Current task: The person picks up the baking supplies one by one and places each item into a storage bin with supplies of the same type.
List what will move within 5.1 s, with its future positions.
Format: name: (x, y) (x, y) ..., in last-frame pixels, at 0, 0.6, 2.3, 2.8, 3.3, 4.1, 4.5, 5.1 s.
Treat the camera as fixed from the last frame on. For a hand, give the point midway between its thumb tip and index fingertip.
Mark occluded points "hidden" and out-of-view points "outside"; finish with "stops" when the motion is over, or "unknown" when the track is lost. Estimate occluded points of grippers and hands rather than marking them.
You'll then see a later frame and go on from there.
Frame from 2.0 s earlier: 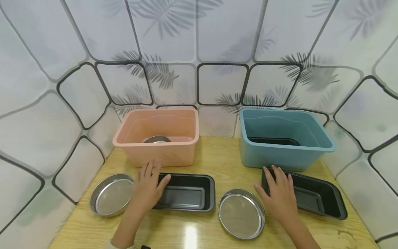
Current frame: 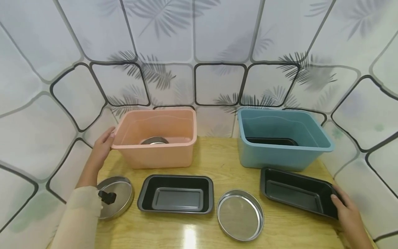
black rectangular loaf pan: (301, 193) (301, 193) hidden (320, 180) (313, 162) (302, 133) (294, 131) (284, 128)

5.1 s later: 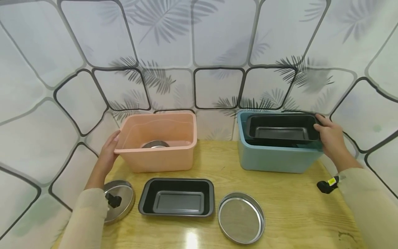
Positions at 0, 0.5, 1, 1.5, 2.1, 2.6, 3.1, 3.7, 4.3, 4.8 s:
black rectangular loaf pan: (283, 129) (279, 131) (277, 134) (277, 136) (277, 140) (272, 143) stops
right hand: (313, 117) (305, 117) (301, 120) (297, 123) (297, 124) (299, 121) (302, 119) (301, 129) (278, 150) (252, 167)

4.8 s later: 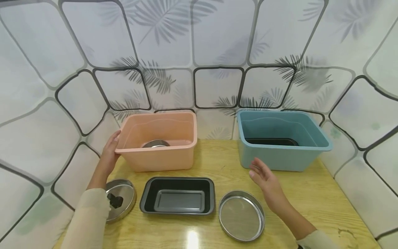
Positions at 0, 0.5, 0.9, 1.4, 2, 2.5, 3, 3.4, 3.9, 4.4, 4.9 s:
right hand: (252, 165) (228, 177) (220, 181) (212, 181) (209, 184) (208, 183) (207, 184) (207, 183) (207, 182) stops

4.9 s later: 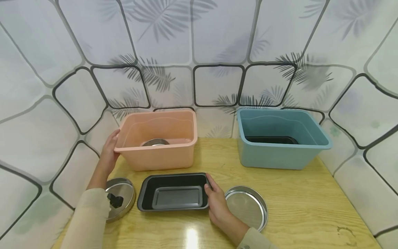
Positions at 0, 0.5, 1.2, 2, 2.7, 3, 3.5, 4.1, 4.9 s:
black rectangular loaf pan: (175, 192) (175, 186) (193, 182) (224, 168) (250, 145) (259, 136) (272, 129) (282, 124) (280, 131)
right hand: (206, 178) (208, 175) (230, 169) (262, 155) (288, 137) (297, 129) (304, 125) (313, 118) (304, 118)

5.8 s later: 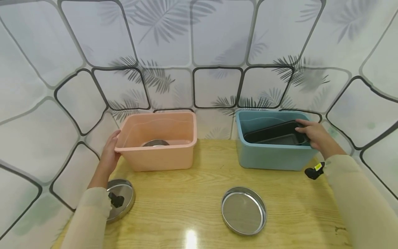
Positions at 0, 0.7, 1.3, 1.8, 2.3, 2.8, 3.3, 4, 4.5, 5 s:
black rectangular loaf pan: (277, 135) (275, 138) (270, 141) stops
left hand: (120, 132) (120, 133) (120, 133) (120, 133) (120, 132) (120, 133) (119, 133) (107, 139) (102, 158) (94, 179)
right hand: (295, 122) (297, 121) (298, 118) (308, 115) (321, 123) (322, 135) (321, 138) stops

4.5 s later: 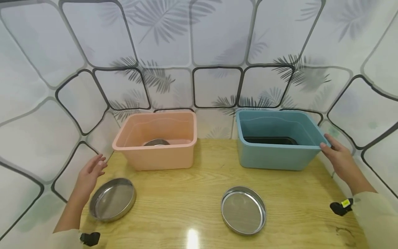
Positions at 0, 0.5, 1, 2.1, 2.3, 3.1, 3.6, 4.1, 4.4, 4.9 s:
round steel flour sieve: (113, 200) (113, 200) (113, 200) (118, 197) (118, 196) (121, 188) (119, 178) (116, 165) (114, 157) (134, 138)
left hand: (103, 158) (96, 178) (95, 186) (101, 192) (101, 191) (104, 185) (101, 177) unknown

